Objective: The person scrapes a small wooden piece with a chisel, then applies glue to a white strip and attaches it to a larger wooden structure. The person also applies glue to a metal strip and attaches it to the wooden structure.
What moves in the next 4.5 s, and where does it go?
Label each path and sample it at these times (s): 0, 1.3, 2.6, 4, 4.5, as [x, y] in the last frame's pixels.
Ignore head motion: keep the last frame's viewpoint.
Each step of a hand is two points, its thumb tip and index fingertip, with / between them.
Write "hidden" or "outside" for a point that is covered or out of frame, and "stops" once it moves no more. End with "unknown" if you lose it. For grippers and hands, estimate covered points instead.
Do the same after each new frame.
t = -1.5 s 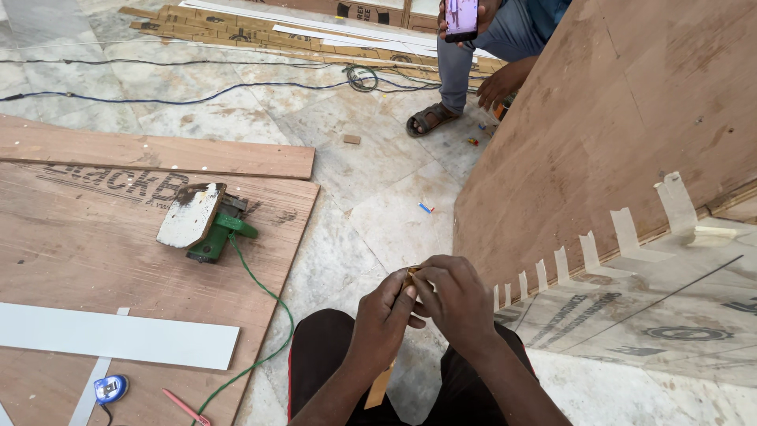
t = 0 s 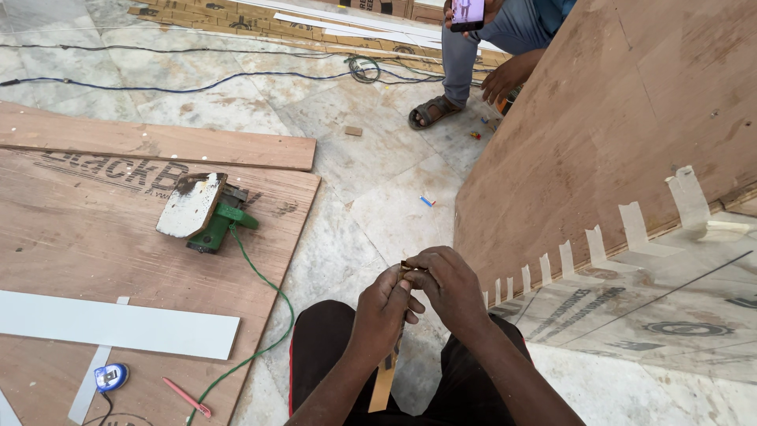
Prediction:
short white laminate strip: [392, 343] [380, 336] [403, 288] [372, 245] [387, 222]
left hand: [406, 282]/[418, 269] [395, 282]/[407, 269] [411, 280]/[412, 283] [328, 200]/[366, 176] [366, 214]/[409, 216]
right hand: [413, 274]/[413, 262] [460, 215]/[460, 207] [421, 265]/[422, 258] [423, 320]/[427, 293] [421, 300]/[421, 291]

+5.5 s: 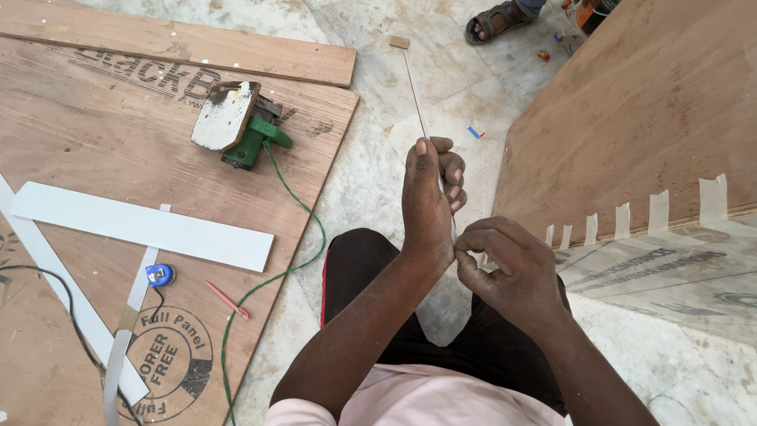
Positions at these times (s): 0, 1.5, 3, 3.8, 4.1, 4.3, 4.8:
short white laminate strip: [431, 151] [454, 158] [464, 207] [407, 268] [407, 258] [428, 238] [478, 177]
thin translucent protective film: hidden hidden [481, 200] [489, 94] [483, 85] [480, 104] [472, 150]
left hand: [418, 140]/[453, 146] [436, 146]/[480, 151] [446, 187]/[478, 211] [388, 248]/[429, 257] [392, 239]/[431, 244] [411, 221]/[446, 226] [468, 175]/[492, 175]
right hand: [462, 255]/[464, 248] [468, 258]/[471, 253] [519, 175]/[538, 165] [543, 18]/[554, 21] [522, 44]/[526, 46] [496, 125]/[498, 123] outside

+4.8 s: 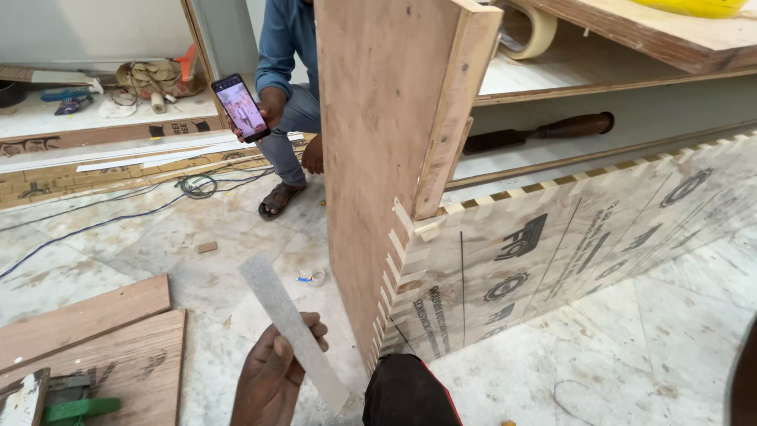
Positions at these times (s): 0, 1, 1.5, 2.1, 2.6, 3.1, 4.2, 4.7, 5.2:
short white laminate strip: [295, 331] [89, 404] outside outside outside outside [278, 421] stops
yellow plastic glue cup: [692, 6] [238, 269] [277, 395] [292, 406] stops
thin wooden glue stick: hidden [196, 272] [275, 419] outside [316, 391] [346, 381] [322, 398] [318, 396] [317, 409]
left hand: [280, 337]/[309, 320] outside/[121, 387] outside outside [267, 422]/[279, 420] [266, 421]/[278, 420] [272, 415]/[285, 415] stops
right hand: [523, 213]/[528, 191] [265, 335]/[300, 225] outside/[299, 378] outside/[290, 425] [324, 387]/[326, 381] [365, 363]/[366, 364] [333, 395]/[329, 390] [326, 399]/[322, 400] [324, 405]/[321, 404]

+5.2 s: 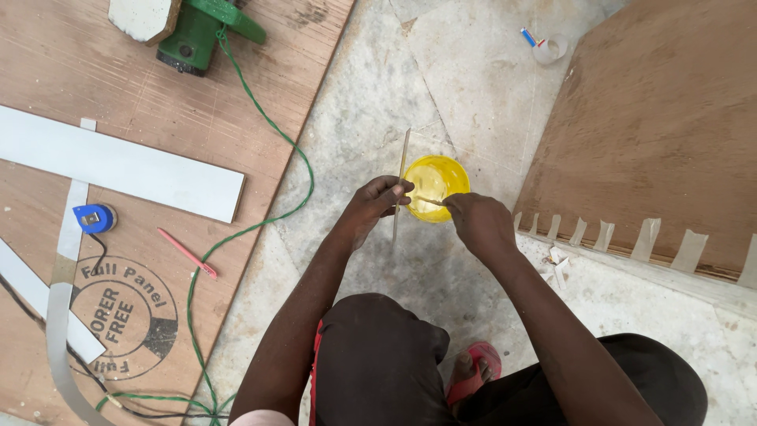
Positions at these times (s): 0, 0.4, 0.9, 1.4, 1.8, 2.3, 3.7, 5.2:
short white laminate strip: [401, 187] [373, 150] [400, 194] [462, 305] [464, 329] [465, 369] [470, 383] [470, 380]
thin wooden glue stick: [442, 204] [499, 220] [552, 232] [594, 260] [609, 274] [634, 294] [718, 343] [688, 296]
left hand: [400, 185]/[407, 184] [370, 152]/[385, 148] [383, 193]/[412, 175] [429, 317]/[478, 248] [424, 349]/[483, 264] [420, 396]/[487, 300] [446, 394]/[502, 318] [444, 399]/[491, 317]
right hand: [453, 207]/[448, 201] [548, 237]/[541, 229] [624, 299]/[611, 285] [688, 352]/[687, 330] [687, 366]/[706, 364] [741, 385]/outside outside outside

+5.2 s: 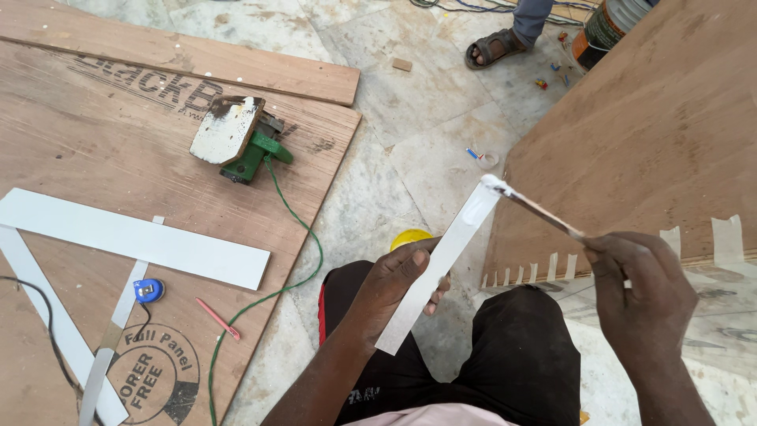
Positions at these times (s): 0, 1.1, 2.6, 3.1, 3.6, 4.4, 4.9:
short white laminate strip: [439, 265] [438, 267] [440, 254] [439, 243] [438, 244] [436, 240] [439, 227]
thin wooden glue stick: [541, 213] [509, 224] [514, 219] [506, 218] [508, 221] [508, 223] [505, 234]
left hand: [421, 249]/[449, 244] [418, 250]/[449, 243] [423, 241]/[447, 232] [423, 231]/[443, 229] [425, 238]/[442, 229] [421, 239]/[440, 225] [427, 247]/[440, 225]
right hand: [589, 252]/[598, 253] [551, 252]/[559, 250] [549, 253]/[546, 243] [543, 252]/[537, 244] [545, 252]/[545, 244] [548, 256]/[547, 249] [548, 268]/[547, 259]

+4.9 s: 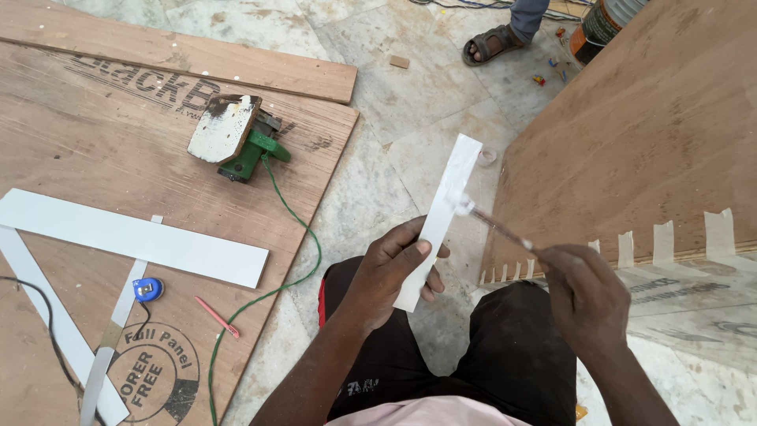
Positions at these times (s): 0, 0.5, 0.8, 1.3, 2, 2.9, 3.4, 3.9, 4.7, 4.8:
short white laminate strip: [436, 222] [444, 219] [441, 215] [446, 210] [451, 202] [443, 198] [446, 197] stops
thin wooden glue stick: [502, 230] [527, 191] [511, 209] [514, 208] [502, 222] [486, 234] [515, 191] [529, 167] [507, 197] [495, 214]
left hand: [425, 242]/[437, 221] [419, 235]/[440, 220] [420, 234]/[441, 218] [414, 240]/[438, 223] [418, 233]/[439, 217] [405, 230]/[430, 214] stops
right hand: [545, 263]/[544, 253] [569, 225]/[569, 216] [555, 241]/[552, 232] [555, 242]/[555, 238] [542, 250]/[541, 246] [539, 258]/[537, 255] [550, 223]/[549, 217] [565, 214]/[561, 206] [547, 228]/[538, 223] [533, 243]/[523, 236]

